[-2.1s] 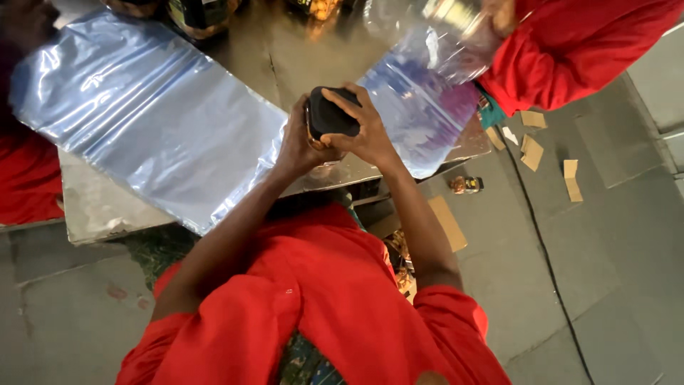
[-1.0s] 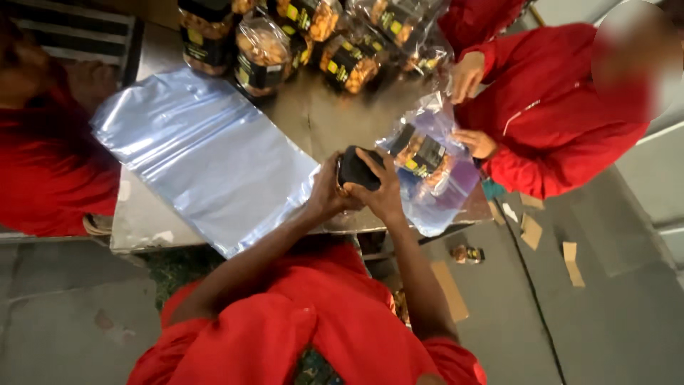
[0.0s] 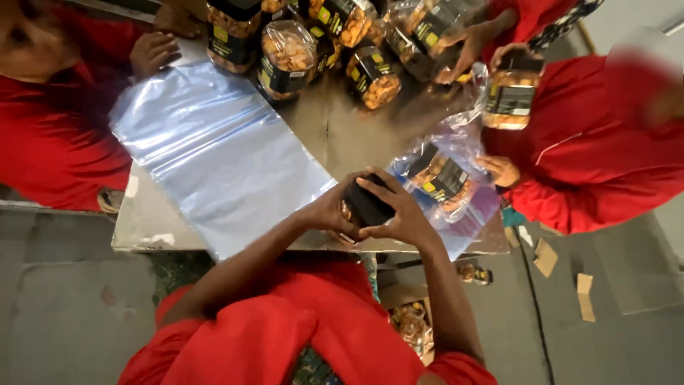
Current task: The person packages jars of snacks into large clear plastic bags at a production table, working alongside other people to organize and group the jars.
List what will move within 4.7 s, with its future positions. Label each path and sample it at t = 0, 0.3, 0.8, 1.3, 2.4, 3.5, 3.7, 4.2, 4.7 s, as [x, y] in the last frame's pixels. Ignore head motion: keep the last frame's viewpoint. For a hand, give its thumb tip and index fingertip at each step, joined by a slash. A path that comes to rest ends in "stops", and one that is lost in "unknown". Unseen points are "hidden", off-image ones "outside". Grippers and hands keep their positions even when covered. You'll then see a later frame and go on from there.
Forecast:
black-lidded snack jar: [366, 205] [374, 202] [375, 209] [371, 206] [364, 186] [373, 177] [374, 177] [362, 180] [365, 186]
large clear plastic bag: [224, 155] [224, 155] [224, 155] [224, 155] [224, 155] [224, 155] [224, 155] [224, 155] [225, 169]
left hand: [360, 235]/[369, 174] [372, 228]/[367, 170] [360, 239]/[372, 168] [377, 234]/[372, 168] [365, 204]/[368, 148] [381, 198]/[366, 141] [381, 198]/[366, 142] [283, 209]/[283, 203] [253, 247]/[250, 233]
right hand: [362, 235]/[360, 179] [365, 222]/[379, 173] [357, 242]/[404, 186] [346, 225]/[364, 198] [349, 214]/[367, 178] [353, 206]/[364, 177] [356, 206]/[368, 178] [355, 215]/[373, 176] [351, 219]/[366, 184]

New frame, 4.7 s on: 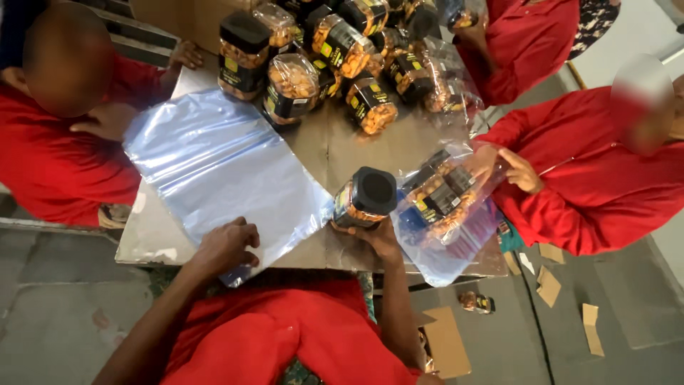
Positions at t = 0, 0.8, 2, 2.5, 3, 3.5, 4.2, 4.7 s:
black-lidded snack jar: [364, 200] [299, 242] [259, 231] [264, 191] [249, 158] [221, 139] [211, 133] [211, 133]
large clear plastic bag: [230, 182] [225, 186] [221, 196] [229, 194] [228, 196] [231, 204] [230, 201] [237, 191]
left hand: [254, 258]/[252, 245] [251, 239]/[253, 227] [255, 240]/[262, 199] [253, 243]/[268, 205] [301, 275]/[320, 242] [293, 277]/[311, 241] [278, 282]/[296, 251] [291, 294]/[310, 274]
right hand: [350, 232]/[365, 198] [314, 272]/[326, 217] [273, 230]/[278, 186] [294, 181]/[267, 188] [265, 159]/[255, 150] [233, 157]/[239, 143] [259, 212]/[275, 178] [366, 241]/[375, 232]

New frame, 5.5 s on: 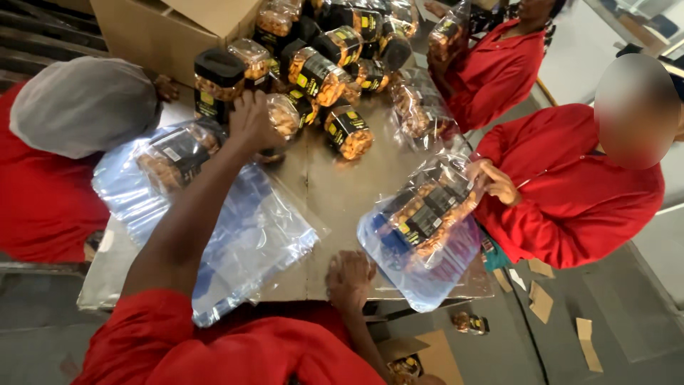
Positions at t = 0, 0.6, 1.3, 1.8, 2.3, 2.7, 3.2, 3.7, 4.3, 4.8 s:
black-lidded snack jar: [277, 121] [349, 221] [340, 230] [341, 236] [338, 255] [341, 256] [336, 251] [331, 245] [326, 255] [327, 260]
left hand: [283, 142]/[260, 95] [330, 238]/[319, 203] [336, 264]/[327, 196] [349, 260]/[335, 207] [340, 279]/[342, 223] [350, 284]/[338, 221] [336, 283]/[339, 213] [354, 274]/[326, 219] [330, 282]/[343, 217] [342, 295]/[336, 223]
right hand: [333, 264]/[341, 253] [348, 247]/[393, 216] [356, 260]/[362, 205] [334, 249]/[349, 213] [340, 280]/[339, 226] [338, 280]/[345, 233] [342, 286]/[335, 228] [321, 265]/[333, 223] [336, 288]/[317, 241] [331, 300]/[321, 250]

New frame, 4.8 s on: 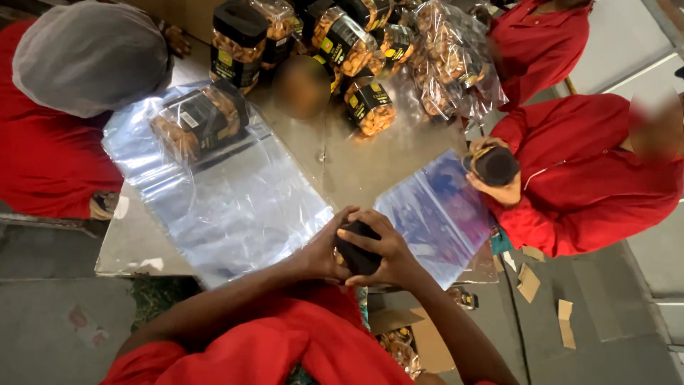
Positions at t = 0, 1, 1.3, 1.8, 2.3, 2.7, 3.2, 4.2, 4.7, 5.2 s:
black-lidded snack jar: [357, 249] [361, 238] [361, 241] [364, 241] [368, 228] [360, 214] [358, 203] [362, 213] [363, 215] [367, 213]
left hand: [357, 279]/[357, 205] [363, 260]/[355, 206] [365, 269]/[354, 197] [366, 260]/[353, 207] [373, 249]/[357, 205] [362, 235]/[365, 172] [365, 222]/[363, 168] [358, 240]/[366, 178] [367, 240]/[364, 186] [370, 235]/[359, 184]
right hand: [347, 284]/[342, 234] [337, 262]/[348, 214] [349, 271]/[348, 220] [345, 263]/[352, 219] [343, 249]/[360, 204] [378, 241]/[383, 233] [378, 300]/[378, 292] [355, 227]/[371, 190] [351, 234]/[363, 188] [352, 231]/[364, 188]

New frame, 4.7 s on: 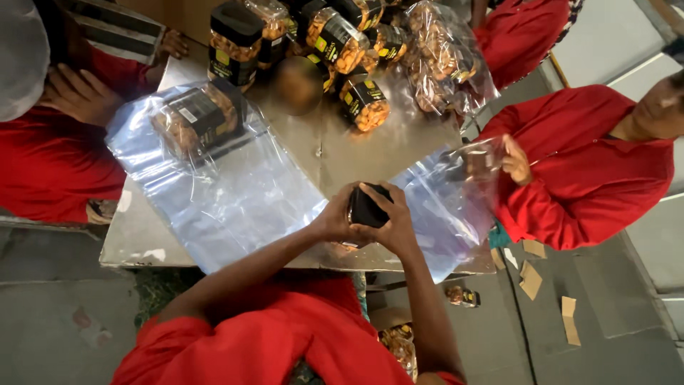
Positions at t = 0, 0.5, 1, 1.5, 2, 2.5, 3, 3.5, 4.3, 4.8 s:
black-lidded snack jar: [364, 213] [369, 208] [369, 206] [376, 210] [369, 213] [371, 209] [364, 213] [364, 210] [364, 218] [315, 248]
large clear plastic bag: [221, 174] [221, 174] [221, 174] [221, 174] [221, 174] [221, 174] [221, 174] [231, 174] [239, 186] [239, 197]
left hand: [369, 237]/[365, 184] [373, 232]/[361, 183] [372, 228]/[358, 181] [369, 237]/[362, 175] [365, 228]/[374, 173] [307, 242]/[329, 226] [263, 256]/[265, 242] [252, 265]/[252, 263] [258, 264]/[263, 244] [264, 256]/[280, 216]
right hand: [353, 231]/[364, 186] [354, 228]/[366, 186] [351, 225]/[365, 183] [432, 210]/[408, 190] [371, 238]/[358, 222] [343, 238]/[379, 201] [343, 230]/[375, 204] [373, 219]/[380, 199] [384, 215]/[367, 206] [332, 238]/[324, 214]

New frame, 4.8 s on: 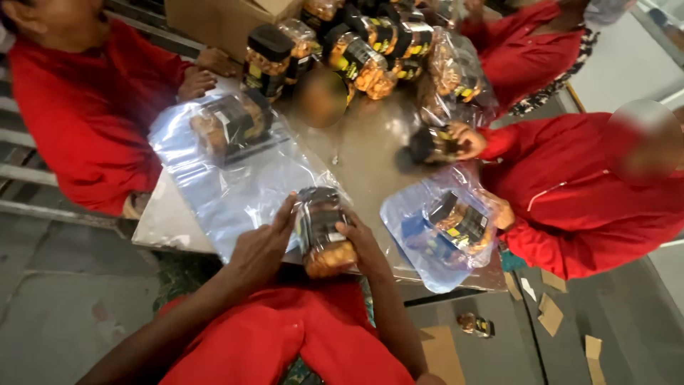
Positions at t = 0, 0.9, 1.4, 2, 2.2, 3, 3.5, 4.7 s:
black-lidded snack jar: [324, 231] [253, 167] [239, 147] stops
black-lidded snack jar: [359, 62] [359, 62] [359, 62] [359, 62] [359, 62] [342, 57] [352, 169] [364, 193]
large clear plastic bag: [256, 176] [238, 173] [234, 173] [242, 173] [231, 159] stops
left hand: [275, 241]/[292, 204] [292, 243]/[307, 213] [299, 258]/[309, 234] [289, 267]/[302, 238] [292, 275]/[306, 243] [255, 257]/[262, 245] [368, 208]/[332, 152] [363, 239]/[364, 176]
right hand: [340, 227]/[333, 207] [269, 174]/[282, 159] [242, 171]/[285, 143] [332, 239]/[330, 218] [363, 190]/[369, 175] [352, 89]/[369, 64] [346, 214]/[387, 196] [373, 234]/[378, 186]

